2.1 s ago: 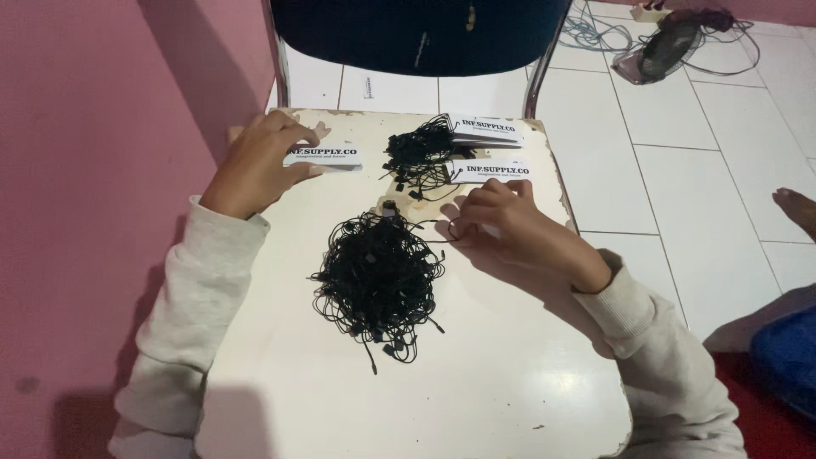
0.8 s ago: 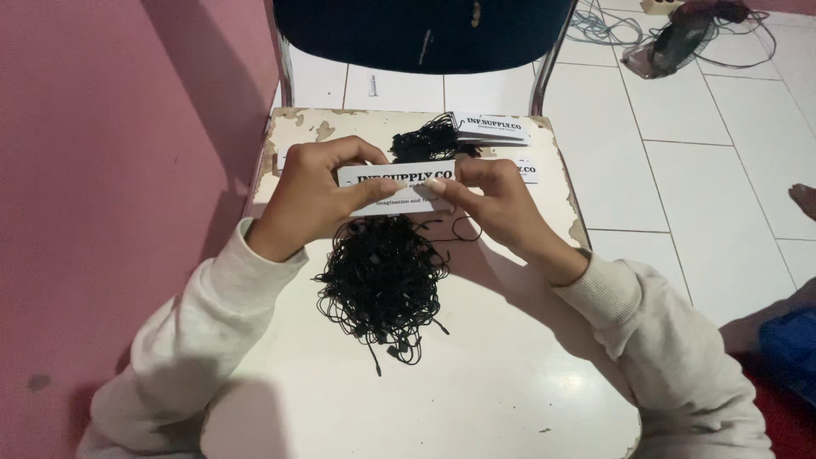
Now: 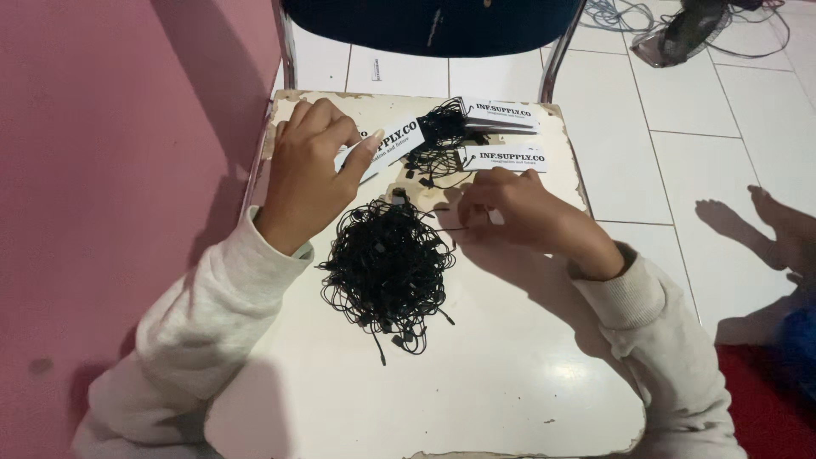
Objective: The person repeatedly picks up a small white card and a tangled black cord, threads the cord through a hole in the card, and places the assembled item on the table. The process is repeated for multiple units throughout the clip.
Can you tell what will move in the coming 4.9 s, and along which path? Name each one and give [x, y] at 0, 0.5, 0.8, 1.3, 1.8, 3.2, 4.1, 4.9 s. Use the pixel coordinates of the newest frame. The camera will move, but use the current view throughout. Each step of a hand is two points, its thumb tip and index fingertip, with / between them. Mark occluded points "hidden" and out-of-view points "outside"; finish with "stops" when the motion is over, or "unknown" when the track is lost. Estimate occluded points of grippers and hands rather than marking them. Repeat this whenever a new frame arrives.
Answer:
white printed card: [380, 149] [425, 219] [463, 260] [458, 254] [427, 157] [463, 211] [463, 217] [482, 202]
black cord loop: [449, 222] [450, 194] [468, 188] [467, 198] [497, 179] [457, 160] [455, 173] [457, 172]
left hand: [375, 137]/[353, 154] [422, 204]/[405, 212] [452, 243]/[438, 246] [451, 239]/[441, 246] [403, 145]/[418, 154] [452, 208]/[466, 161] [446, 220]/[466, 157] [455, 215]/[462, 176]
right hand: [467, 231]/[464, 221] [467, 200]/[464, 197] [479, 192]/[480, 170] [488, 192]/[481, 170] [514, 176]/[501, 147] [456, 179]/[464, 103] [449, 178]/[452, 113] [493, 159]/[478, 138]

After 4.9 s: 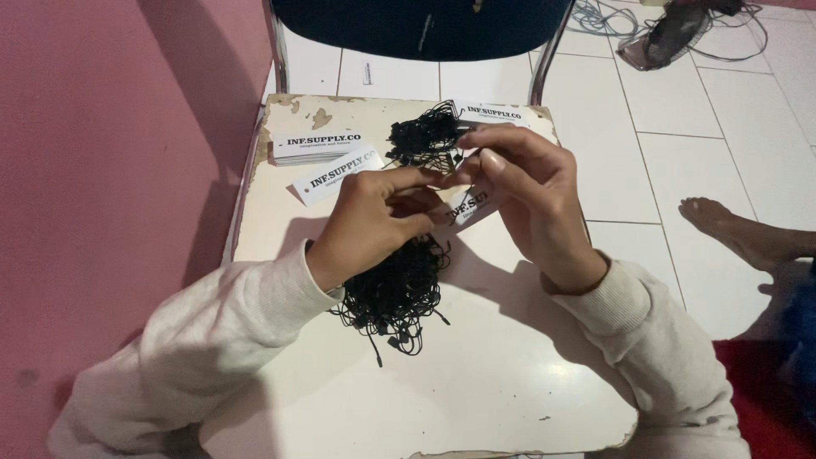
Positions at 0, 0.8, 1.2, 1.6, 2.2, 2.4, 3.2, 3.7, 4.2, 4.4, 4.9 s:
white printed card: [473, 204] [449, 207] [491, 193] [527, 181] [515, 158] [504, 150] [502, 155] stops
black cord loop: [449, 175] [450, 182] [436, 182] [451, 180] [444, 167] [435, 161] [434, 169] stops
left hand: [447, 217]/[453, 179] [438, 186]/[436, 179] [418, 168]/[419, 165] [421, 183]/[413, 183] [414, 163]/[407, 164] [412, 164]/[405, 165] [411, 165]/[411, 149] [394, 148]/[396, 134] [370, 141]/[374, 127] [351, 161]/[347, 133] [338, 192]/[309, 168]
right hand: [483, 161]/[468, 141] [443, 237]/[431, 156] [459, 198]/[447, 190] [503, 198]/[494, 165] [500, 182]/[491, 144] [484, 176]/[482, 138] [472, 178]/[459, 158] [516, 170]/[492, 140] [514, 174]/[501, 144] [515, 171]/[502, 142] [504, 185]/[496, 148]

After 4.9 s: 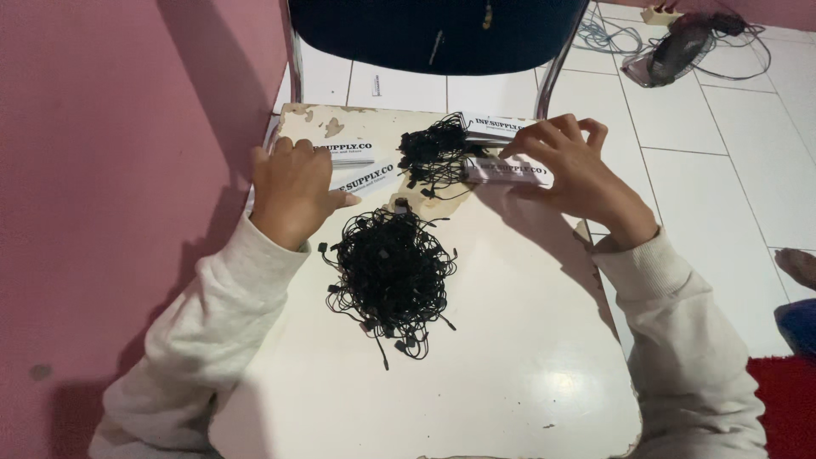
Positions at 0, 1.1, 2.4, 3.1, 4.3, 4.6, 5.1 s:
white printed card: [331, 152] [366, 158] [435, 325] [449, 253] [429, 282] [449, 313] [463, 295]
black cord loop: hidden [416, 260] [480, 208] [506, 205] [484, 222] [491, 230] [470, 234]
left hand: [350, 197]/[322, 174] [351, 165]/[341, 164] [418, 307]/[419, 307] [424, 247]/[420, 264] [415, 274]/[411, 274] [437, 301]/[431, 296] [439, 278]/[437, 286]
right hand: [512, 195]/[504, 158] [427, 280]/[416, 282] [500, 183]/[485, 182] [600, 152]/[588, 160] [494, 198]/[485, 206] [517, 188]/[506, 195] [479, 213]/[477, 210]

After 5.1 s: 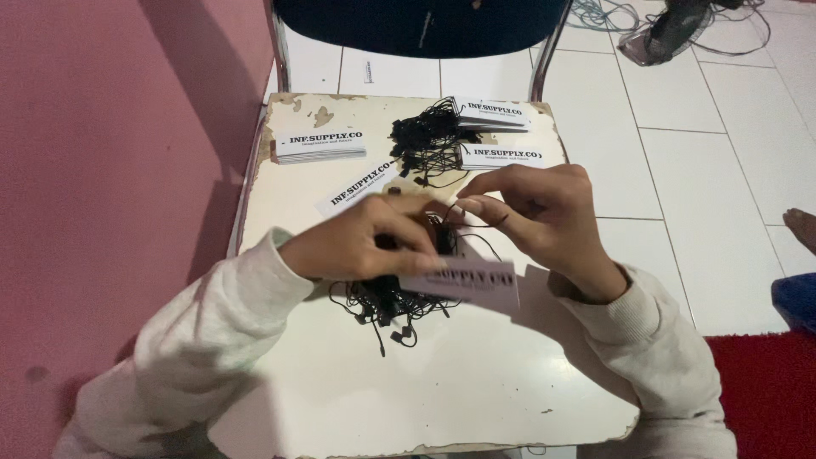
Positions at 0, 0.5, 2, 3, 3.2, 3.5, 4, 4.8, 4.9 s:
white printed card: [459, 280] [430, 191] [430, 152] [455, 181] [464, 183] [470, 170] [523, 146] [503, 159] [501, 159]
black cord loop: [464, 219] [513, 145] [439, 207] [416, 209] [413, 216] [429, 204] [450, 176] [439, 172] [439, 172]
left hand: [434, 265]/[433, 272] [406, 185]/[402, 196] [411, 178]/[428, 186] [411, 191]/[417, 187] [408, 185]/[432, 168] [432, 232]/[439, 241] [431, 190]/[425, 201] [359, 195]/[328, 178] [359, 203]/[326, 180]
right hand: [473, 197]/[471, 194] [532, 128]/[526, 132] [454, 205]/[456, 204] [457, 165]/[439, 166] [462, 157]/[459, 163] [467, 156]/[487, 144] [515, 166]/[527, 127] [494, 177]/[512, 147] [493, 173]/[513, 150]

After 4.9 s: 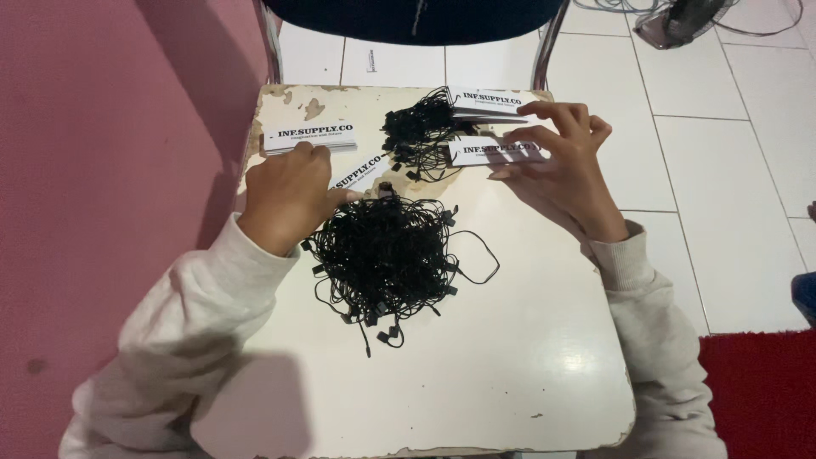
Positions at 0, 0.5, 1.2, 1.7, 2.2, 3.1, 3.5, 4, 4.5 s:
white printed card: [357, 177] [340, 157] [361, 132] [214, 105] [411, 238] [405, 145] [401, 142] [396, 140] [403, 147]
black cord loop: hidden hidden [369, 274] [388, 258] [415, 189] [402, 192] [401, 199] [409, 209] [402, 186]
left hand: [351, 198]/[317, 174] [333, 177]/[320, 171] [362, 140]/[335, 129] [248, 134]/[233, 152] [394, 238]/[382, 256] [405, 148]/[410, 159] [400, 142]/[406, 154] [398, 137]/[407, 150] [402, 143]/[410, 157]
right hand: [489, 166]/[511, 141] [505, 155]/[516, 143] [380, 293]/[383, 306] [395, 291]/[397, 269] [450, 192]/[441, 178] [406, 190]/[398, 194] [412, 197]/[404, 202] [415, 208]/[410, 213] [412, 177]/[404, 182]

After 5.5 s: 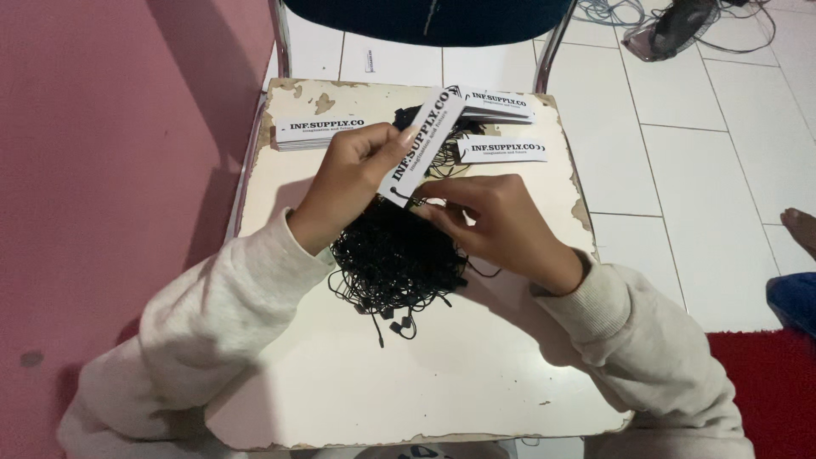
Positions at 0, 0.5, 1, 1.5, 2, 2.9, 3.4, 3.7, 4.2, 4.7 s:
white printed card: [422, 145] [438, 147] [471, 154] [504, 123] [500, 150] stops
black cord loop: [408, 200] [435, 193] [429, 187] [450, 163] [440, 164] stops
left hand: [411, 136]/[416, 160] [420, 148]/[419, 173] [414, 156]/[435, 151] [436, 189]/[435, 210] [416, 158]/[418, 179] [405, 163]/[404, 172] [376, 126]/[380, 109] [359, 142]/[348, 111] [355, 148]/[344, 126] [355, 149]/[343, 115]
right hand: [422, 205]/[417, 199] [440, 189]/[441, 164] [463, 176]/[489, 149] [493, 144]/[518, 112] [519, 149]/[512, 139] [510, 158]/[499, 143] [510, 161]/[506, 137] stops

